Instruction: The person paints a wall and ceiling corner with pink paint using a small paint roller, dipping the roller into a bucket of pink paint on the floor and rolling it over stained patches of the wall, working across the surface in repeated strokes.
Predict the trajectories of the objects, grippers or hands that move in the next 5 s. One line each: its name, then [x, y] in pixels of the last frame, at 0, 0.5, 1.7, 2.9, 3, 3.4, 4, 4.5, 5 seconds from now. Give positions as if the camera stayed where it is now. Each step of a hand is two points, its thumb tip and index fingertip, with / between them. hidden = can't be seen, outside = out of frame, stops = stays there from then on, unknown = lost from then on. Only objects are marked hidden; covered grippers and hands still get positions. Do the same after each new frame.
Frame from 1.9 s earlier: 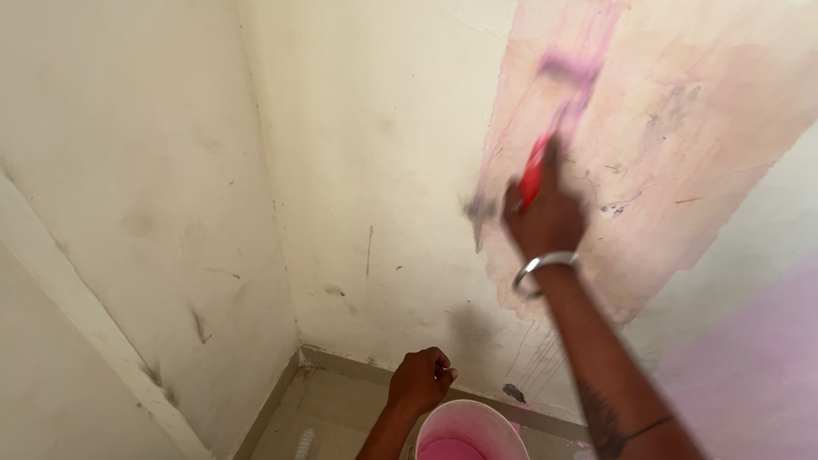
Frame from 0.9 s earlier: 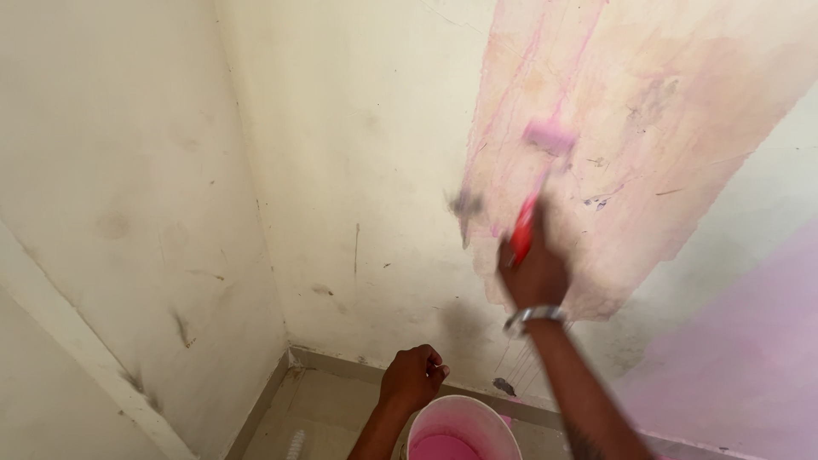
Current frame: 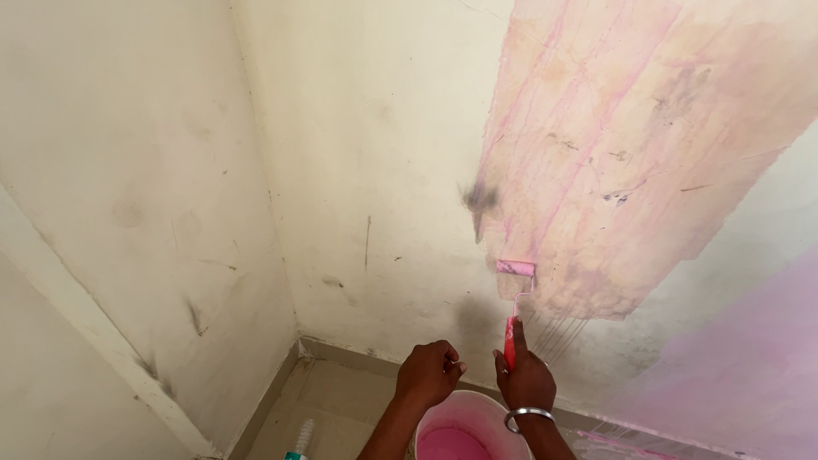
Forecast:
small paint roller with red handle: [514, 314] [531, 139] [485, 254] [466, 337] [468, 319] [472, 314] [506, 243] [581, 125] [505, 325]
left hand: [463, 367]/[453, 362] [467, 367]/[456, 362] [455, 365]/[444, 358] [438, 368]/[427, 364] [438, 368]/[427, 364] [435, 366]/[424, 363] [439, 368]/[428, 363] [446, 364]/[436, 361] [447, 366]/[437, 362]
right hand: [496, 352]/[520, 315] [501, 192]/[543, 142] [463, 301]/[493, 264] [448, 372]/[473, 338] [451, 356]/[476, 324] [454, 352]/[479, 321] [481, 285]/[514, 254] [548, 183]/[590, 136] [486, 357]/[513, 328]

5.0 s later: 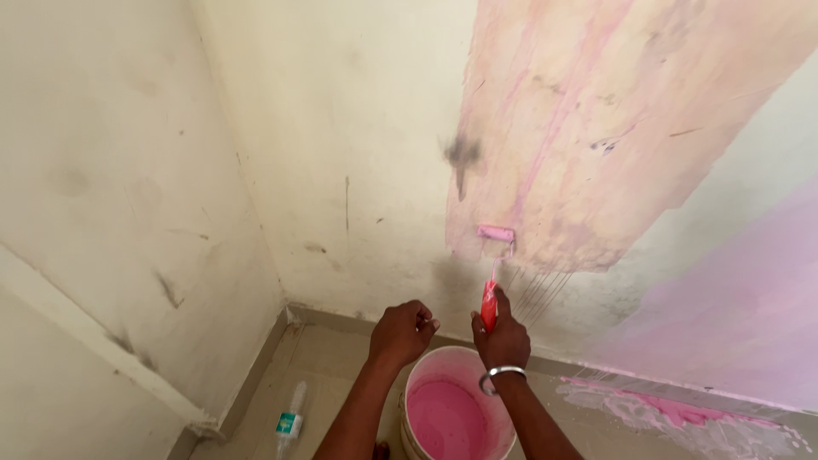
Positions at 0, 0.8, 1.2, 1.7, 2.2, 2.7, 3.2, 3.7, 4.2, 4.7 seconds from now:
small paint roller with red handle: [492, 281] [630, 52] [519, 261] [552, 205] [649, 47] [524, 281] [651, 117] [622, 167] [574, 242] [767, 41]
right hand: [474, 313]/[499, 284] [592, 113]/[646, 58] [502, 295]/[530, 265] [525, 244]/[564, 213] [609, 107]/[667, 51] [507, 310]/[536, 282] [612, 164]/[667, 123] [592, 211]/[636, 177] [552, 275]/[587, 249] [712, 102]/[788, 46]

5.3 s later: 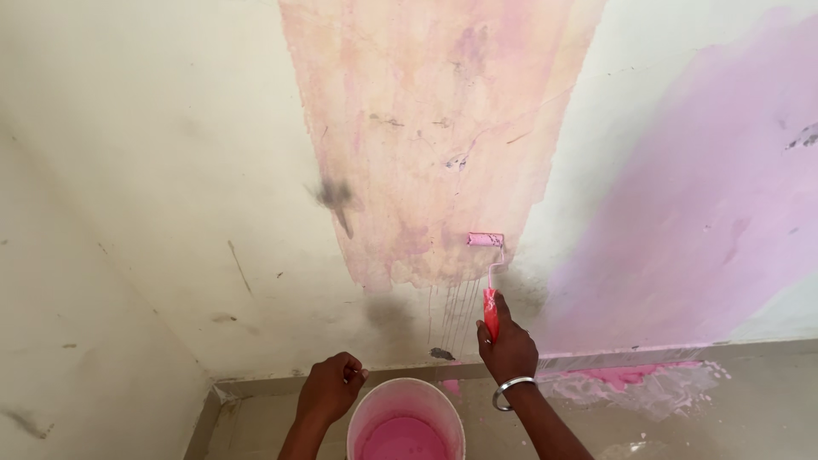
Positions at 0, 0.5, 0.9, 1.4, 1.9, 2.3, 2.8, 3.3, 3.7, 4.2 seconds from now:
small paint roller with red handle: [489, 289] [571, 102] [554, 162] [494, 297] [507, 264] [485, 317] [489, 311] [489, 268] [474, 325] [453, 295]
left hand: [365, 372]/[356, 373] [366, 371]/[357, 372] [359, 374]/[350, 376] [336, 393]/[327, 395] [335, 398]/[325, 399] [336, 394]/[326, 396] [330, 397]/[319, 399] [342, 397]/[331, 396] [343, 396]/[333, 395] [401, 366]/[396, 362]
right hand: [481, 320]/[502, 288] [552, 151]/[584, 108] [540, 210]/[568, 168] [485, 332]/[505, 299] [494, 303]/[519, 271] [477, 351]/[498, 315] [484, 349]/[502, 311] [473, 311]/[501, 276] [464, 359]/[484, 319] [441, 337]/[464, 301]

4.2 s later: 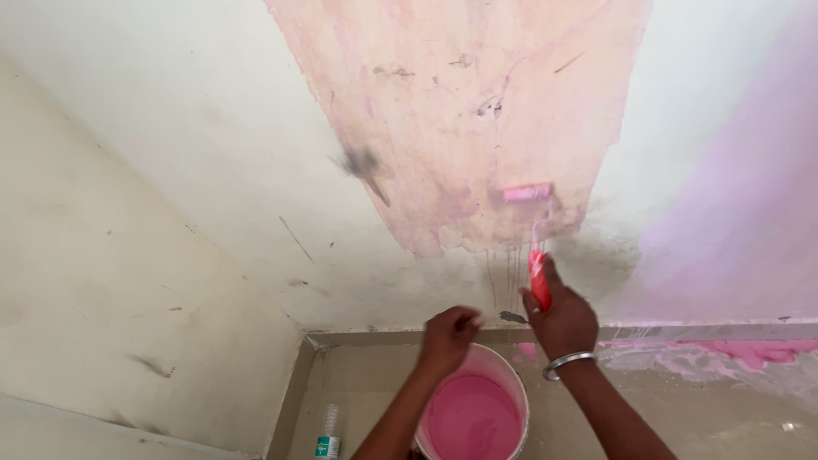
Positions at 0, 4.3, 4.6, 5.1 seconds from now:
small paint roller with red handle: [536, 250] [350, 205] [331, 155] [366, 230]
left hand: [480, 321]/[476, 317] [357, 230]/[336, 205] [342, 190]/[318, 168] [373, 253]/[353, 232]

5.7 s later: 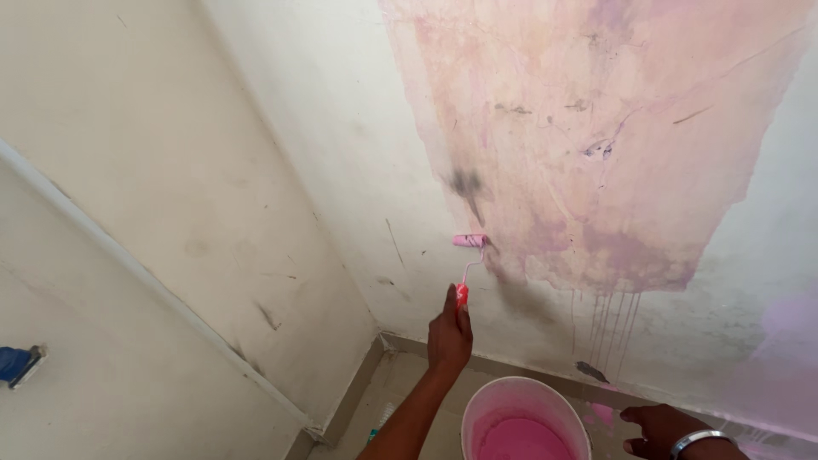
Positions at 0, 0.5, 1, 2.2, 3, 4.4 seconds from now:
small paint roller with red handle: [463, 284] [447, 237] [469, 266] [496, 293] [510, 321] [496, 294]
left hand: [463, 304]/[451, 284] [451, 262]/[436, 242] [472, 289]/[456, 265] [503, 318]/[484, 292] [517, 342]/[501, 317] [500, 316]/[488, 282]
right hand: [625, 446]/[620, 416] [625, 444]/[618, 412] [648, 449]/[645, 421] [663, 439]/[668, 424] [668, 447]/[675, 425] outside/[681, 439]

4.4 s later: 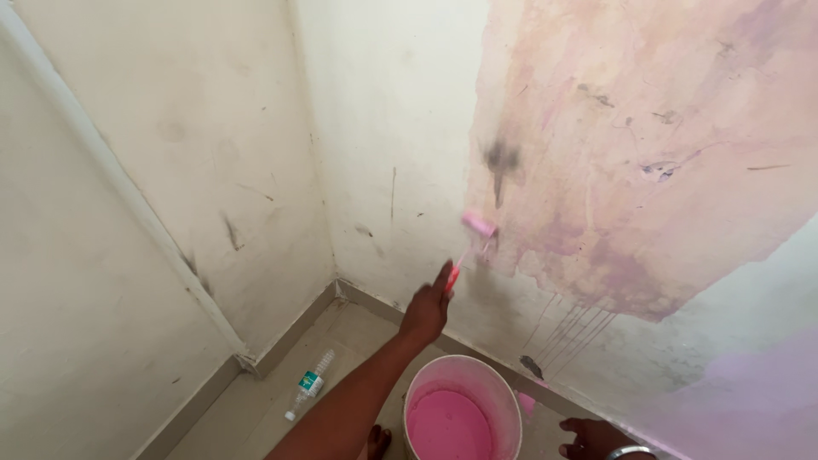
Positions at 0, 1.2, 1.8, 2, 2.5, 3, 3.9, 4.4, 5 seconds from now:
small paint roller with red handle: [455, 267] [467, 263] [477, 239] [473, 259] [485, 232] [476, 281] [482, 243] [464, 266] [434, 284]
left hand: [453, 289]/[451, 254] [468, 284]/[461, 253] [472, 276]/[459, 244] [472, 293]/[459, 264] [481, 271]/[463, 237] [477, 307]/[461, 299] [483, 278]/[469, 276] [461, 294]/[448, 289] [433, 304]/[422, 299]
right hand: [564, 450]/[566, 427] [567, 456]/[569, 435] [560, 453]/[561, 427] outside/[568, 434] [572, 459]/[573, 434] outside/[581, 438] outside/[584, 439] outside/[575, 437] [554, 457]/[557, 433]

